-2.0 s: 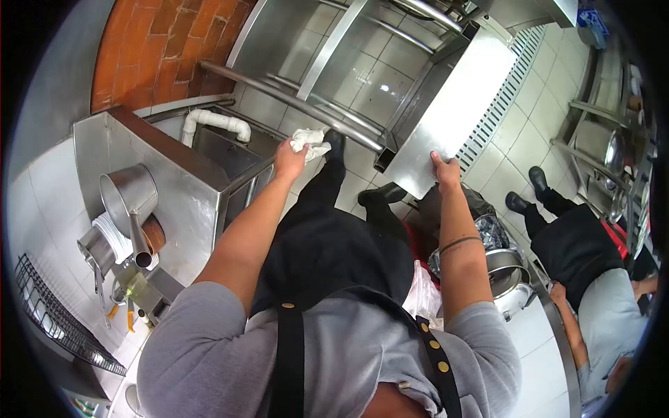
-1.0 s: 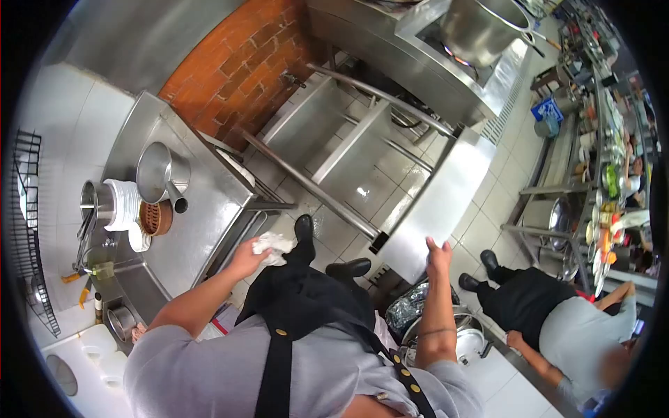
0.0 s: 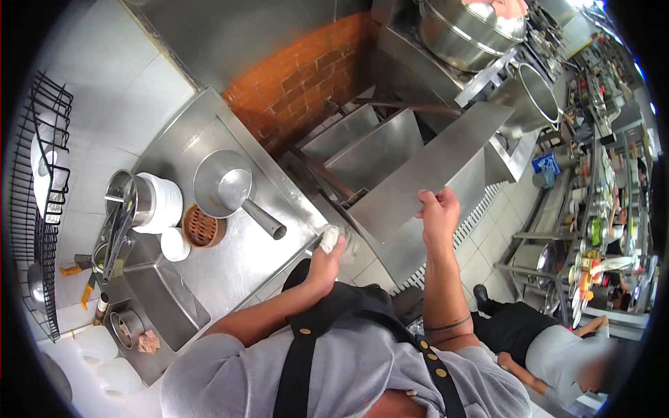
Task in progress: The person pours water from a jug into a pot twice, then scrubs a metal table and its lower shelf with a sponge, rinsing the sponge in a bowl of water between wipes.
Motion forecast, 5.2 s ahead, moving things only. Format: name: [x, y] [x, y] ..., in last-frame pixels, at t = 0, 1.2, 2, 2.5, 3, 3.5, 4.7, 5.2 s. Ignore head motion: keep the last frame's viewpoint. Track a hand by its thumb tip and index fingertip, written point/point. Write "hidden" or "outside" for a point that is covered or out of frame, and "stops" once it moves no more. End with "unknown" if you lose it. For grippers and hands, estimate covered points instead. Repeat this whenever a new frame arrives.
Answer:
stainless steel table: [418, 183] [401, 151] [417, 177] [441, 211] [432, 201] [423, 187] [416, 185] [416, 185]
white cloth: [331, 239] [325, 116] [340, 163] [373, 180] [362, 143] [335, 122] [342, 302] [286, 308]
left hand: [341, 240]/[343, 239] [334, 121]/[322, 110] [346, 167]/[339, 160] [367, 197]/[368, 181] [356, 148]/[359, 141] [329, 128]/[332, 121] [345, 309]/[343, 298] [295, 309]/[288, 303]
right hand: [423, 190]/[425, 194] [412, 217]/[410, 222] [422, 252]/[419, 251] [447, 295]/[447, 290] [433, 289]/[445, 278] [425, 273]/[444, 261] [384, 292]/[379, 272] [255, 230]/[247, 205]

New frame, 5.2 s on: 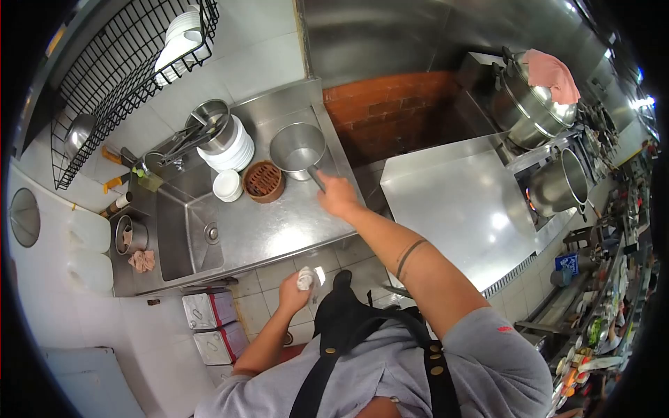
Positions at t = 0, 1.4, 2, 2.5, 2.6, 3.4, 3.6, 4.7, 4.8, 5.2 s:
white cloth: [305, 278] [352, 360] [389, 382] [391, 380] [386, 384] [365, 377] [339, 372] [228, 379] [224, 381] [233, 398]
long-handled metal scoop: [298, 150] [620, 202] [617, 173] [558, 207] [539, 222] [410, 237] [341, 214] [301, 182] stops
left hand: [312, 282]/[308, 275] [363, 362]/[351, 362] [398, 381]/[388, 382] [403, 375]/[393, 376] [397, 377]/[387, 379] [373, 378]/[365, 375] [346, 374]/[339, 371] [229, 374]/[224, 375] [225, 376]/[220, 377] [228, 388]/[228, 394]
right hand: [318, 194]/[319, 174] [649, 222]/[647, 227] [646, 193]/[645, 195] [601, 203]/[600, 204] [579, 214]/[579, 215] [450, 226]/[461, 216] [331, 198]/[340, 187] [162, 313]/[157, 307] [123, 313]/[116, 301] [74, 298]/[77, 276]

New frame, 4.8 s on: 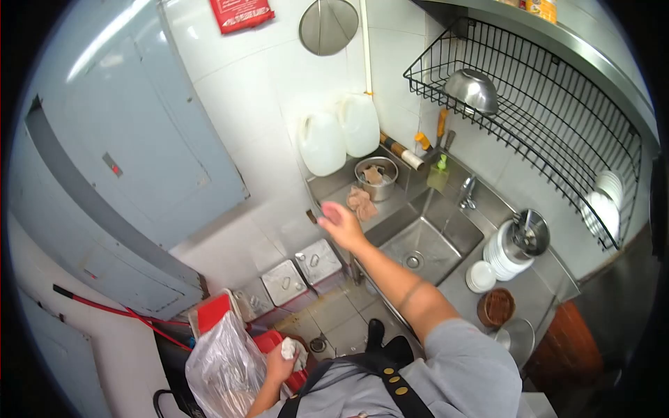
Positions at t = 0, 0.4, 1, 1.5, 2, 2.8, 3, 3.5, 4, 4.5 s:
white cloth: [291, 350] [278, 366] [259, 302] [332, 290] [479, 248] [570, 354] [569, 351] [572, 362] [564, 369] [492, 351]
translucent plastic jug: [322, 143] [323, 139] [342, 192] [428, 413] hidden hidden hidden hidden hidden hidden
left hand: [299, 351]/[293, 344] [287, 359]/[277, 357] [268, 306]/[263, 300] [332, 299]/[336, 292] [481, 251]/[487, 237] [572, 357]/[575, 343] [572, 352]/[575, 340] [573, 366]/[576, 354] [565, 371]/[570, 360] [487, 353]/[500, 342]
right hand: [319, 222]/[324, 205] [283, 130]/[307, 125] [345, 172]/[343, 190] outside unknown

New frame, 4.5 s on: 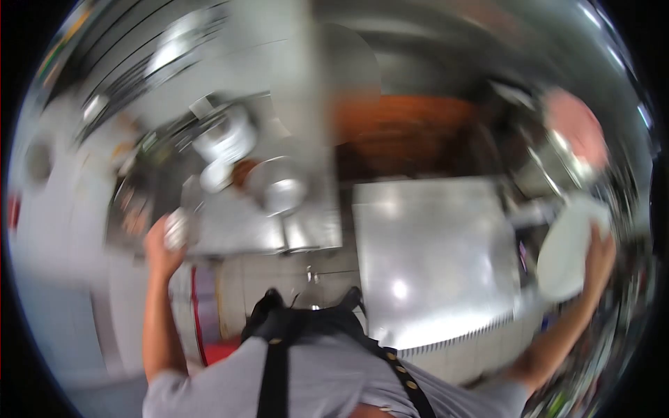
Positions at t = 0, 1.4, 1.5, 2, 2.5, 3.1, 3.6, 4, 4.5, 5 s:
white cloth: [177, 230] [124, 309] [124, 303] [119, 294] [118, 305] [123, 311] [167, 304] [203, 292] [232, 266] hidden
translucent plastic jug: [570, 249] [193, 199] stops
translucent plastic jug: [95, 189] [95, 189] [95, 189] [95, 189] [93, 185] [98, 218] [158, 285] [307, 353] [501, 360] [580, 299]
left hand: [178, 234]/[173, 220] [127, 309]/[126, 307] [126, 304]/[126, 302] [121, 293]/[120, 291] [121, 303]/[119, 302] [126, 309]/[126, 309] [170, 304]/[170, 300] [205, 303]/[207, 298] [232, 275]/[232, 270] unknown
right hand: [595, 225]/[595, 225] [183, 135]/[193, 133] [186, 139]/[194, 140] [182, 170]/[190, 163] [76, 206]/[79, 186] [76, 217]/[82, 214] [137, 304]/[150, 298] [287, 397]/[302, 380] [542, 381]/[523, 386] [608, 260]/[602, 280]

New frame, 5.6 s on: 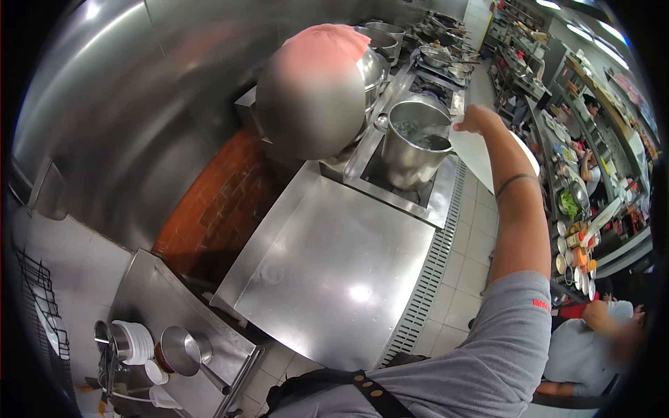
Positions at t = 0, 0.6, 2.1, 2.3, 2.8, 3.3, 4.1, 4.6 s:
translucent plastic jug: [486, 155] [501, 131] outside outside stops
round metal pot lid: hidden hidden hidden hidden hidden hidden [445, 409] [467, 393]
right hand: [452, 128]/[472, 127] [444, 128]/[449, 116] outside outside outside outside [436, 409]/[445, 410] [474, 384]/[478, 381]

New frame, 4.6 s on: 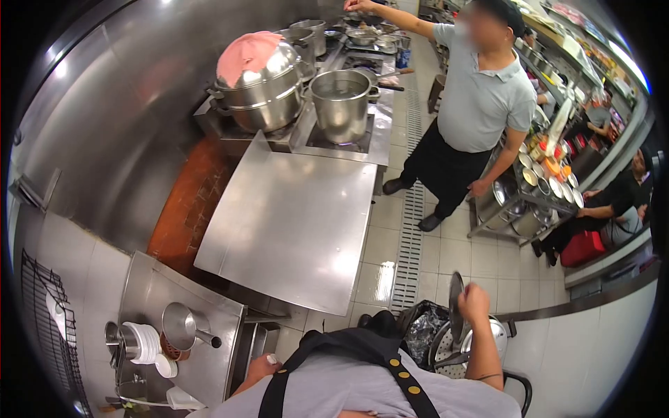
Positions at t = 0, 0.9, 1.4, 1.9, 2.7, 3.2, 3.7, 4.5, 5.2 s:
white cloth: [272, 359] [300, 377] [317, 387] [326, 386] [290, 340] [238, 410] [79, 347] [72, 372] [72, 372]
round metal pot lid: [457, 306] [339, 90] stops
left hand: [280, 364]/[272, 359] [319, 375]/[314, 379] [325, 375]/[320, 380] [329, 378]/[322, 383] [280, 349]/[270, 354] outside outside outside outside
right hand: [462, 296]/[467, 293] [349, 103]/[346, 100] [339, 100]/[343, 101] [326, 142]/[324, 137] [291, 332]/[283, 329] [227, 417]/[220, 411] [82, 385]/[73, 373] outside outside

